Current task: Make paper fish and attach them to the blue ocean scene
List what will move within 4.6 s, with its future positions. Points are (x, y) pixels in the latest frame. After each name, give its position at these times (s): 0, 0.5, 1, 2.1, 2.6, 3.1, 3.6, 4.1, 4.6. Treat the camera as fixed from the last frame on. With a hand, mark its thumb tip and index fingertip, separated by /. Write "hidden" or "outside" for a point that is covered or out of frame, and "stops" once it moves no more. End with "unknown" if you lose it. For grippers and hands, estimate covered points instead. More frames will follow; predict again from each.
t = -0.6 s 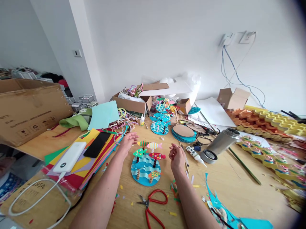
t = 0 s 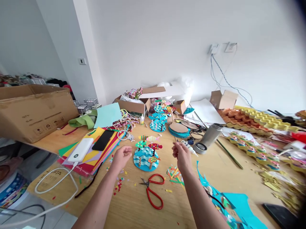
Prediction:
left hand: (132, 154)/(132, 149) (142, 171)/(145, 173) (144, 173)/(150, 168) (144, 175)/(152, 167) (144, 175)/(152, 167) (144, 173)/(152, 166) (144, 174)/(152, 166) (144, 173)/(151, 166) (149, 163)/(148, 160)
right hand: (175, 143)/(173, 144) (153, 169)/(153, 165) (151, 165)/(150, 166) (153, 163)/(152, 166) (153, 162)/(154, 167) (152, 162)/(152, 164) (153, 161)/(153, 165) (152, 163)/(153, 165) (157, 159)/(155, 157)

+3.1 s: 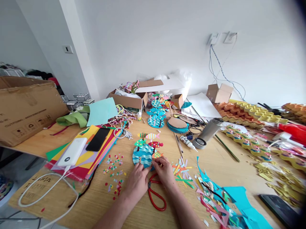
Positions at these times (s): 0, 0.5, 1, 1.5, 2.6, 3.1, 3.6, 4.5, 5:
left hand: (145, 174)/(153, 165) (145, 174)/(153, 166) (144, 174)/(152, 166) (149, 163)/(148, 160) (151, 158)/(153, 161) (137, 155)/(135, 151) (138, 162)/(135, 151) (139, 162)/(138, 152) (132, 165)/(136, 152)
right hand: (153, 161)/(152, 164) (153, 160)/(154, 164) (153, 163)/(154, 164) (158, 159)/(156, 156) (158, 159)/(157, 160) (163, 156)/(159, 155) (155, 164)/(158, 164) (152, 162)/(153, 167) (158, 163)/(157, 163)

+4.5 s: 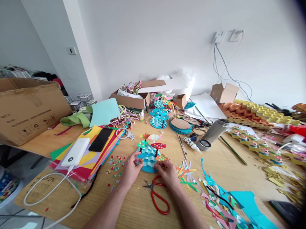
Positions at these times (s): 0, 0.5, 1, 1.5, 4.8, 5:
blue ocean disc with colorful paper fish: (148, 158) (149, 158) (150, 158) (149, 153) (144, 130) (144, 129)
left hand: (141, 164)/(141, 153) (134, 166)/(138, 153) (133, 164)/(137, 153) (137, 155)/(134, 148) (136, 127)/(134, 127) (135, 128)/(133, 128)
right hand: (155, 163)/(156, 168) (161, 165)/(160, 164) (166, 164)/(163, 157) (166, 162)/(165, 155) (167, 161)/(165, 158) (166, 161)/(165, 158)

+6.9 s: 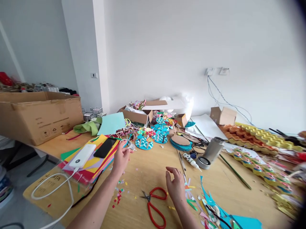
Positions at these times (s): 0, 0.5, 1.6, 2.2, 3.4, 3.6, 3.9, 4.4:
blue ocean disc with colorful paper fish: (144, 142) (144, 142) (144, 142) (144, 141) (146, 147) (149, 152) (155, 158) (155, 157)
left hand: (131, 148)/(127, 141) (132, 156)/(130, 147) (136, 160)/(137, 150) stops
right hand: (168, 171)/(166, 169) (165, 150)/(166, 150) (168, 158)/(169, 158) (146, 148)/(150, 148) (153, 154)/(151, 155) (159, 158)/(158, 159) (166, 166)/(165, 168) (158, 168)/(158, 170)

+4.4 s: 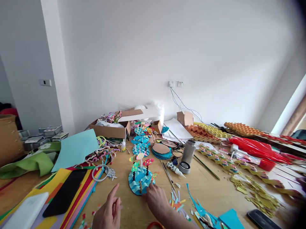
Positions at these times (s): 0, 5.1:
blue ocean disc with colorful paper fish: (141, 180) (152, 164)
blue ocean disc with blue paper fish: (141, 148) (129, 146)
right hand: (146, 194)/(146, 197) (125, 157)/(124, 156)

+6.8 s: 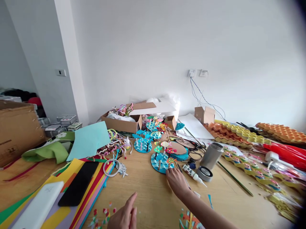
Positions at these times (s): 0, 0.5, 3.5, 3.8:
left hand: (134, 211)/(136, 194) (133, 209)/(135, 194) (133, 208)/(132, 191) outside/(119, 222)

